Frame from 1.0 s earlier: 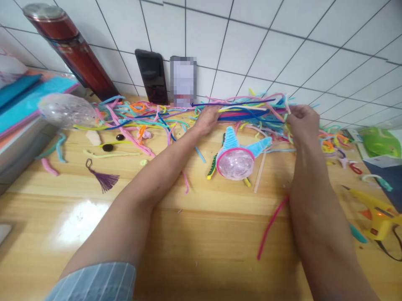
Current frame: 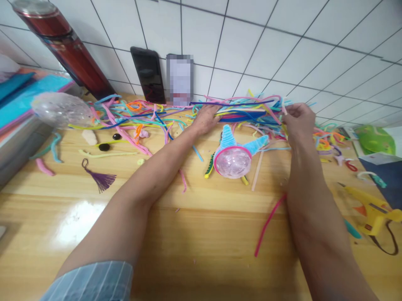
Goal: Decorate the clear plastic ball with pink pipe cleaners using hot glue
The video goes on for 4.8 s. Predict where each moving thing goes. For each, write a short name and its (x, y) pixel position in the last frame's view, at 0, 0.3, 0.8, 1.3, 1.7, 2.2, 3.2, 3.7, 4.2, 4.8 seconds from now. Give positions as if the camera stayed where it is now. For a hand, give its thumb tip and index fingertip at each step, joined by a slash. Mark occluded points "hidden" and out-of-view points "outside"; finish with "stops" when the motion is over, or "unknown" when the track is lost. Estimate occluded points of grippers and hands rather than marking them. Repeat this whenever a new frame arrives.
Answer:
right hand: (279, 116)/(285, 111) (278, 116)/(282, 109) (275, 119)/(278, 114) stops

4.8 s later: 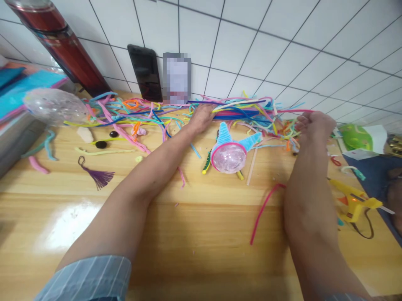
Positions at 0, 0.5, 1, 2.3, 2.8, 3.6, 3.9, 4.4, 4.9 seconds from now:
long pink pipe cleaner: (294, 111) (323, 112) (379, 113) (248, 248) (249, 247) (248, 239) stops
long pink pipe cleaner: (294, 111) (322, 111) (369, 111) (247, 231) (258, 233) (293, 205) (298, 207) (295, 203) (295, 203)
bundle of multicolored pipe cleaners: (242, 111) (243, 110) (238, 115) (231, 122) (231, 122) (234, 116) (235, 115) (238, 114) (238, 114)
left hand: (215, 111)/(218, 109) (213, 113)/(218, 109) (220, 115)/(221, 112) (275, 243)/(256, 236) (251, 232)/(232, 227) (220, 124)/(223, 114) (220, 119)/(221, 112) stops

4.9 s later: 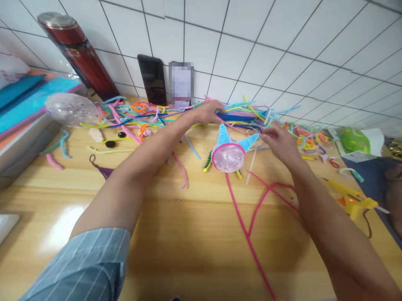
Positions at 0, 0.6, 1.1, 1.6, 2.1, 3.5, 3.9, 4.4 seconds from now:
long pink pipe cleaner: (247, 237) (247, 237) (247, 237) (247, 237) (247, 237) (249, 232) (259, 212) (255, 204)
bundle of multicolored pipe cleaners: (239, 117) (230, 118) stops
left hand: (221, 123)/(224, 114) (204, 126)/(202, 130) (226, 171)/(220, 143) (225, 169)/(222, 150) (227, 172)/(225, 149) (216, 157)/(214, 146) (207, 142)/(206, 146) (213, 165)/(208, 175)
right hand: (259, 134)/(261, 134) (246, 168)/(250, 159) (233, 165)/(237, 152) (236, 166)/(237, 155) (236, 168)/(236, 156) (237, 197)/(240, 204) (246, 200)/(242, 198) (239, 185)/(235, 187)

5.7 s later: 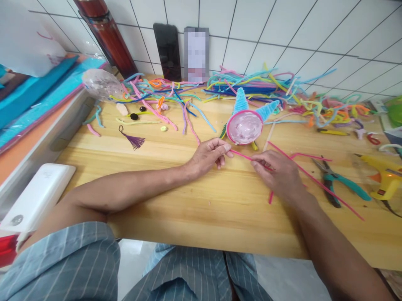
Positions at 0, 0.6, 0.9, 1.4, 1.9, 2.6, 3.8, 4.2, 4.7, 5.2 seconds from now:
left hand: (237, 146)/(226, 151) (239, 148)/(227, 150) (240, 150)/(230, 154) (242, 151)/(232, 156) (242, 157)/(236, 157) (238, 156)/(233, 162) (242, 146)/(237, 119) (246, 144)/(239, 114) (246, 148)/(243, 115) (247, 148)/(243, 116)
right hand: (253, 161)/(249, 162) (254, 161)/(250, 161) (250, 163)/(246, 162) (254, 162)/(250, 161) (254, 160)/(251, 163) (254, 160)/(251, 162) (249, 130)/(256, 123) (254, 125)/(251, 125) unknown

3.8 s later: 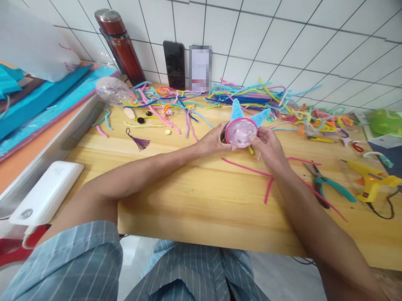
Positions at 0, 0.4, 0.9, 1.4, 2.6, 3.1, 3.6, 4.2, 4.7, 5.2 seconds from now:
yellow hot glue gun: (372, 179) (372, 179) (372, 179) (371, 175) (271, 159) (278, 162) (280, 165) (270, 164) (263, 165) (251, 164)
left hand: (240, 150)/(235, 125) (243, 148)/(237, 121) (244, 151)/(240, 122) (244, 151)/(241, 123) (249, 150)/(240, 123) (243, 148)/(239, 121) (250, 131)/(242, 130) (245, 135)/(240, 124) (245, 135)/(242, 126) (249, 130)/(242, 124)

